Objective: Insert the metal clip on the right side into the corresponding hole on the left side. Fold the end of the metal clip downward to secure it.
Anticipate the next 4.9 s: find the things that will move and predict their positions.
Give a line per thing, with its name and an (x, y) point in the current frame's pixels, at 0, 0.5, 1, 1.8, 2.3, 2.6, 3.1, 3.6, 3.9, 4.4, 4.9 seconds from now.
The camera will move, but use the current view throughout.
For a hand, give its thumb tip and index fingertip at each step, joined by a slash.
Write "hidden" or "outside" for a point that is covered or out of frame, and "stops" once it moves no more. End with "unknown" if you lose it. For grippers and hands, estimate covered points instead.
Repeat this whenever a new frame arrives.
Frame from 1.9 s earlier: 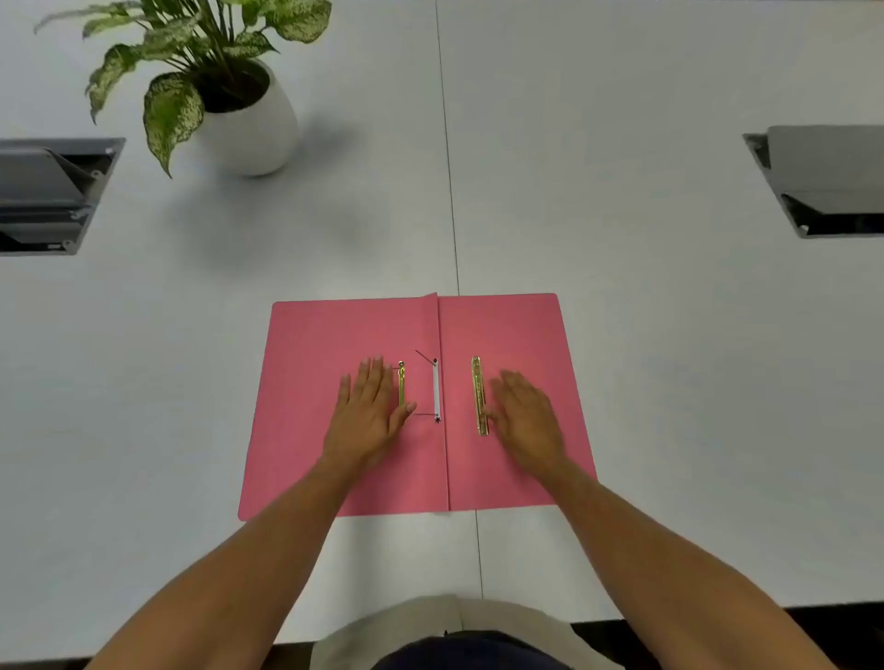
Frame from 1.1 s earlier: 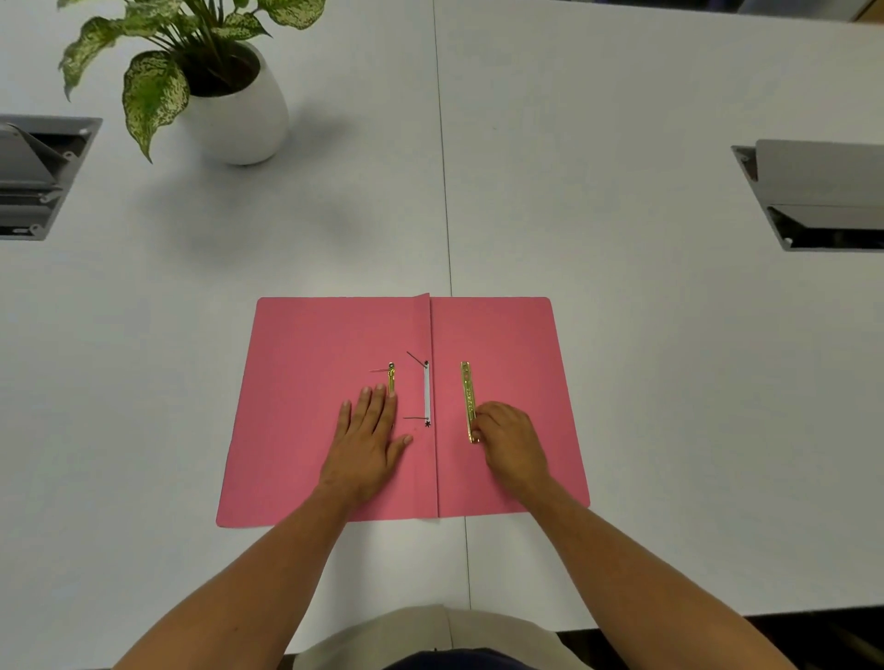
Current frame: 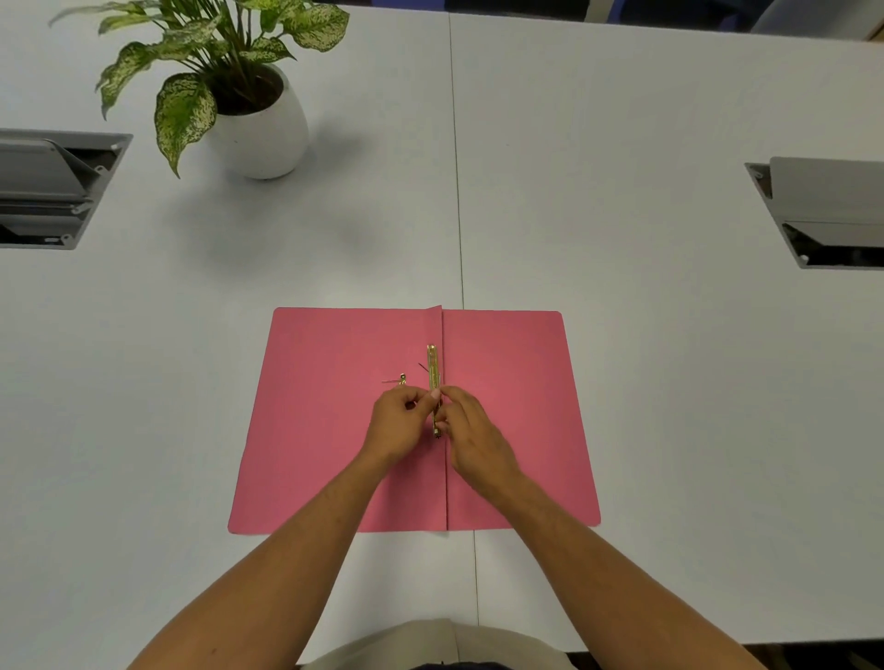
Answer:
gold metal clip bar: (434, 388) (428, 399) (428, 394) (428, 398) (426, 397) (428, 399) (436, 408) stops
left hand: (436, 392)/(442, 411) (425, 401)/(423, 421) (414, 430)/(424, 421) (425, 420)/(431, 427) (425, 418)/(429, 421) (426, 417)/(431, 421) (432, 425)/(430, 432) (430, 429)/(437, 397) stops
right hand: (451, 424)/(440, 408) (427, 390)/(423, 393) (424, 383)/(423, 388) (423, 387)/(424, 389) (436, 373)/(424, 370) (439, 378)/(424, 368) (441, 409)/(439, 380) (442, 411)/(444, 384) (453, 405)/(441, 390) (442, 371)/(439, 374) (439, 369)/(435, 369)

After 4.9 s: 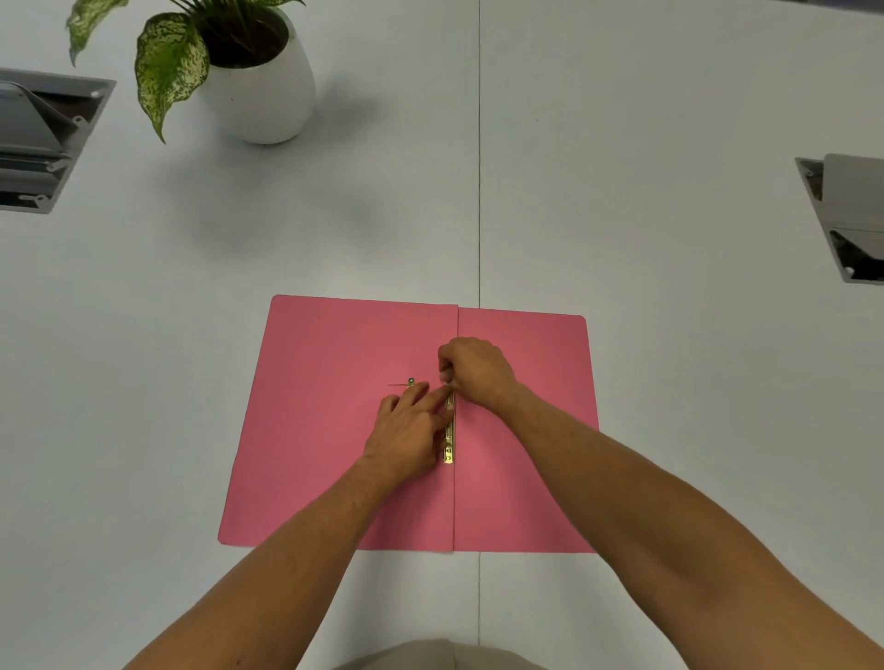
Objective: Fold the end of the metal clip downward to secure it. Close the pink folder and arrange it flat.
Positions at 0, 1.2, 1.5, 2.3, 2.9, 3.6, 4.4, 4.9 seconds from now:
pink folder: (421, 423) (421, 423) (421, 423) (421, 423) (421, 423) (421, 423) (455, 420) (472, 410)
gold metal clip bar: (449, 420) (450, 419) (450, 417) (450, 418) (449, 418) (451, 421) (476, 415) (498, 403)
left hand: (439, 437)/(452, 408) (441, 433)/(454, 411) (443, 431)/(454, 417) (445, 440)/(450, 419) (444, 439)/(451, 411) (429, 439)/(431, 409) (378, 437)/(327, 400) (353, 423)/(291, 397)
right hand: (450, 375)/(446, 375) (456, 384)/(447, 372) (452, 414)/(452, 413) (452, 467)/(448, 464) (449, 471)/(449, 477) (456, 472)/(451, 458) (494, 461)/(488, 436) (521, 448)/(507, 423)

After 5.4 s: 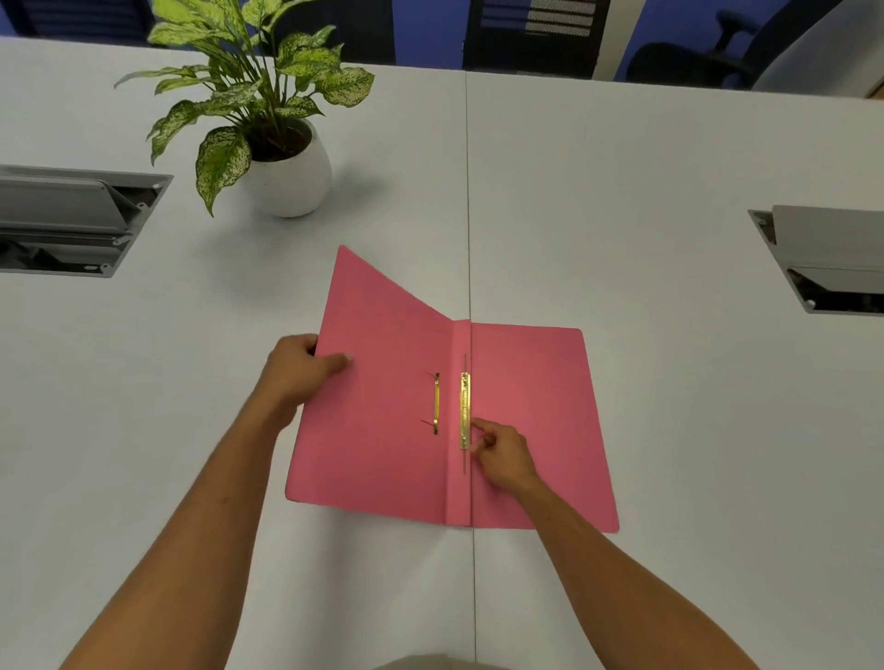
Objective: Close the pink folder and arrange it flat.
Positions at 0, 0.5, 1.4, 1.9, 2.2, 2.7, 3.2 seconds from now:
pink folder: (449, 412) (482, 402) (487, 431) (443, 395) (411, 355) (391, 304) (390, 297)
left hand: (348, 357)/(346, 356) (456, 377)/(465, 381) (434, 435)/(431, 423) (382, 389)/(379, 370) (352, 347)/(337, 319) (339, 298)/(335, 279) (347, 297)/(334, 289)
right hand: (485, 447)/(470, 420) (497, 359)/(460, 366) (535, 443)/(559, 419) (503, 404)/(515, 381) (453, 359)/(468, 321) (436, 311)/(445, 292) (434, 306)/(451, 296)

